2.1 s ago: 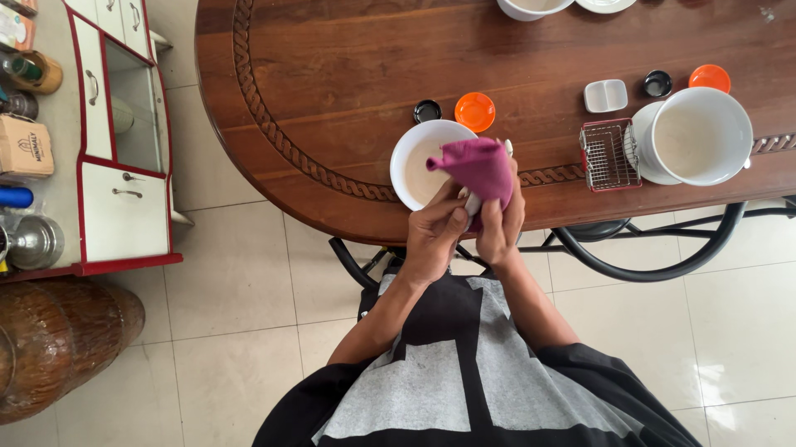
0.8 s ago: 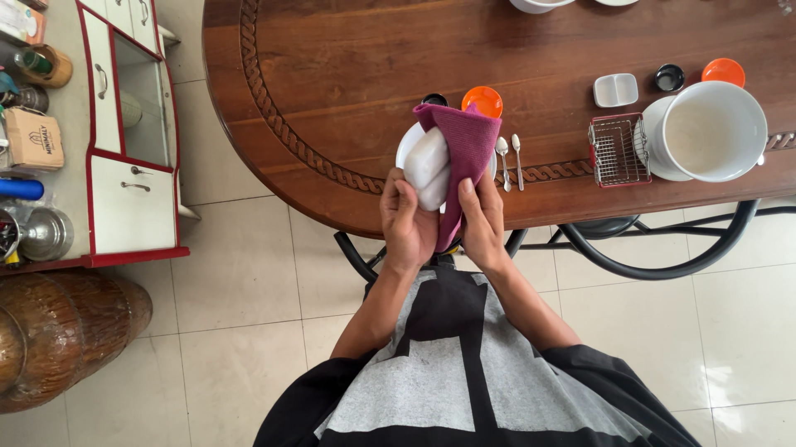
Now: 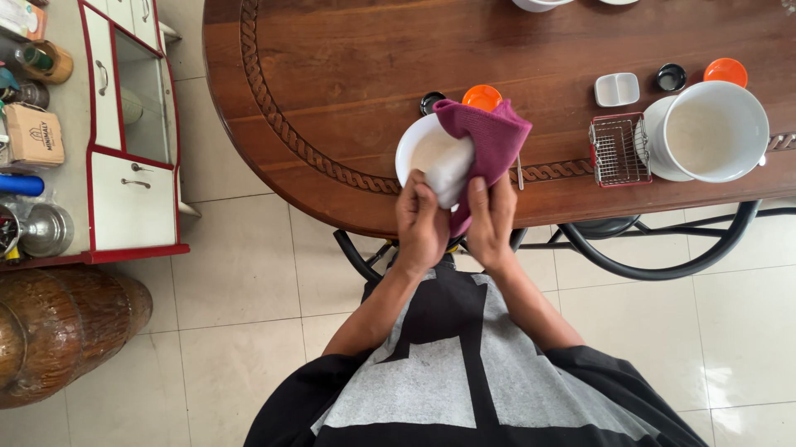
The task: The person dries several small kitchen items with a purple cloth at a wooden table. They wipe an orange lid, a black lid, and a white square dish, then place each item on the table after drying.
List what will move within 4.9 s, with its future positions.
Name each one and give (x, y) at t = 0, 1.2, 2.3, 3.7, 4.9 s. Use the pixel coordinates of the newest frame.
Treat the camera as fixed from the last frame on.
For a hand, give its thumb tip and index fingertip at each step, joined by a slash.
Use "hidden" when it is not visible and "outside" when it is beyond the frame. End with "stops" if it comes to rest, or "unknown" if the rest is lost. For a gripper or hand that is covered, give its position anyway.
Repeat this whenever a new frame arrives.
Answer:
purple cloth: (490, 143) (438, 166) (432, 175) (473, 190) (454, 196)
white square divided dish: (449, 170) hidden hidden (452, 175) (428, 175)
left hand: (419, 188)/(435, 190) (433, 200)/(446, 190) (429, 190)/(436, 162) (449, 213)/(459, 180) (418, 208)/(423, 160)
right hand: (479, 178)/(474, 161) (448, 198)/(439, 169) (441, 215)/(443, 177) (473, 202)/(461, 165) (449, 213)/(447, 186)

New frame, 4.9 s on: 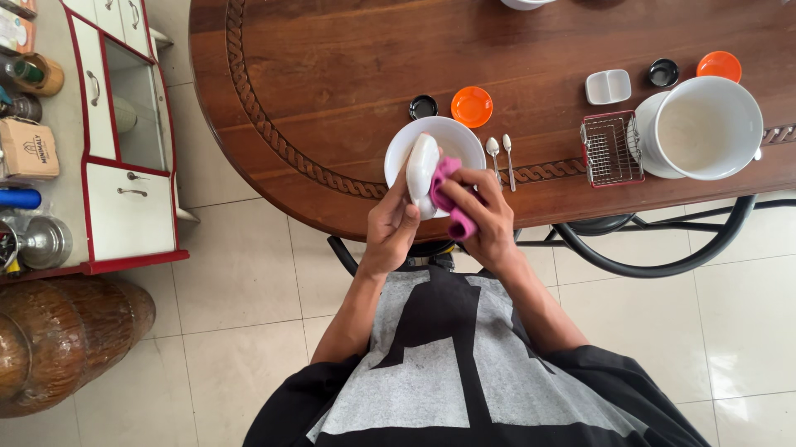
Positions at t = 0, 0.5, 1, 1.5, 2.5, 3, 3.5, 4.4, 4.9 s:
purple cloth: (450, 195) (457, 200) (470, 184) (454, 195) (439, 199) (464, 193) (479, 167) (491, 161) (489, 163)
white square divided dish: (423, 174) (431, 170) (442, 178) (436, 165) (422, 157) (417, 159) (424, 172) (447, 162) (445, 161)
left hand: (414, 208)/(418, 159) (419, 204)/(423, 159) (432, 211)/(447, 169) (444, 212)/(446, 172) (415, 200)/(423, 161) (417, 191)/(396, 137) (418, 194)/(400, 136) (460, 194)/(436, 145) (462, 189)/(434, 148)
right hand: (445, 212)/(442, 185) (446, 205)/(451, 181) (459, 197)/(464, 173) (436, 222)/(443, 198) (430, 223)/(443, 182) (466, 207)/(456, 158) (500, 178)/(473, 153) (494, 183)/(471, 153) (499, 185)/(478, 153)

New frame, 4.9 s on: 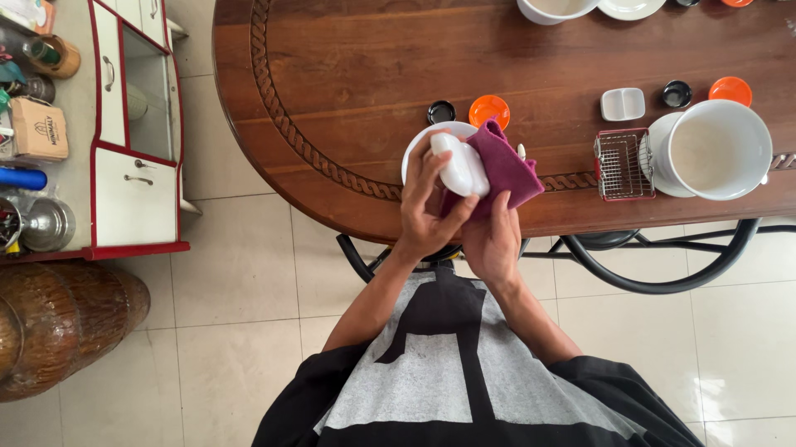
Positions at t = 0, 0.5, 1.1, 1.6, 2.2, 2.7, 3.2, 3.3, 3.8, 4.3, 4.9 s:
purple cloth: (501, 170) (503, 174) (487, 184) (478, 185) (482, 155) (509, 182) (508, 191) (505, 192) (500, 162) (506, 144) (501, 152)
white square divided dish: (460, 165) (458, 153) (445, 134) (435, 140) (456, 161) (473, 177) (477, 192) (474, 188) (470, 164) (475, 146) (471, 154)
left hand: (476, 194)/(451, 151) (482, 185)/(460, 142) (467, 169)/(433, 115) (459, 167)/(407, 113) (473, 167)/(435, 119) (490, 193)/(447, 146) (492, 209)/(453, 161) (487, 205)/(453, 158) (485, 185)/(445, 138) (489, 169)/(449, 117) (487, 173)/(450, 122)
right hand: (510, 192)/(490, 160) (514, 198)/(491, 164) (479, 213)/(487, 158) (470, 211)/(475, 153) (480, 190)/(485, 139) (497, 213)/(480, 195) (506, 222)/(487, 198) (502, 220)/(481, 199) (506, 185)/(477, 171) (510, 164)/(478, 148) (515, 162)/(480, 147)

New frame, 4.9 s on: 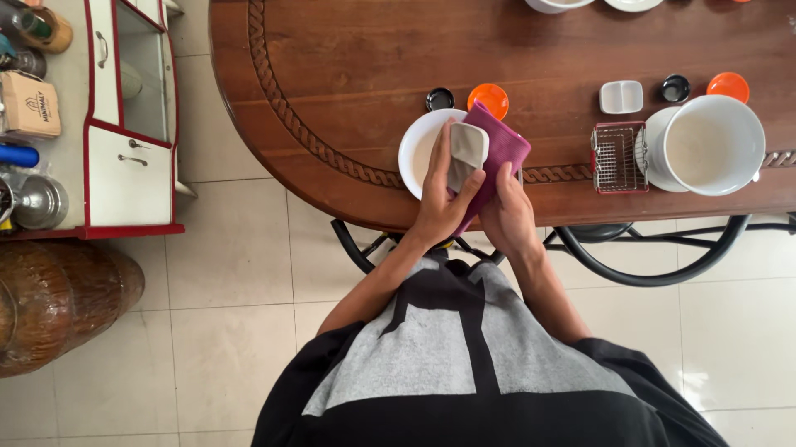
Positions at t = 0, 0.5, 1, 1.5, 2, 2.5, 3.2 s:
purple cloth: (498, 151) (484, 181) (489, 188) (475, 192) (472, 195) (485, 194) (488, 183)
white square divided dish: (466, 154) (445, 176) (456, 203) (445, 206) (439, 204) (446, 194) (458, 206)
left hand: (482, 173)/(447, 121) (461, 197)/(424, 142) (473, 225)/(439, 170) (461, 227)/(425, 174) (455, 224)/(421, 170) (466, 220)/(431, 162) (472, 231)/(441, 173)
right hand: (511, 163)/(477, 146) (499, 192)/(469, 176) (504, 202)/(472, 185) (487, 205)/(457, 191) (486, 208)/(457, 193) (503, 208)/(475, 193) (501, 200)/(474, 191)

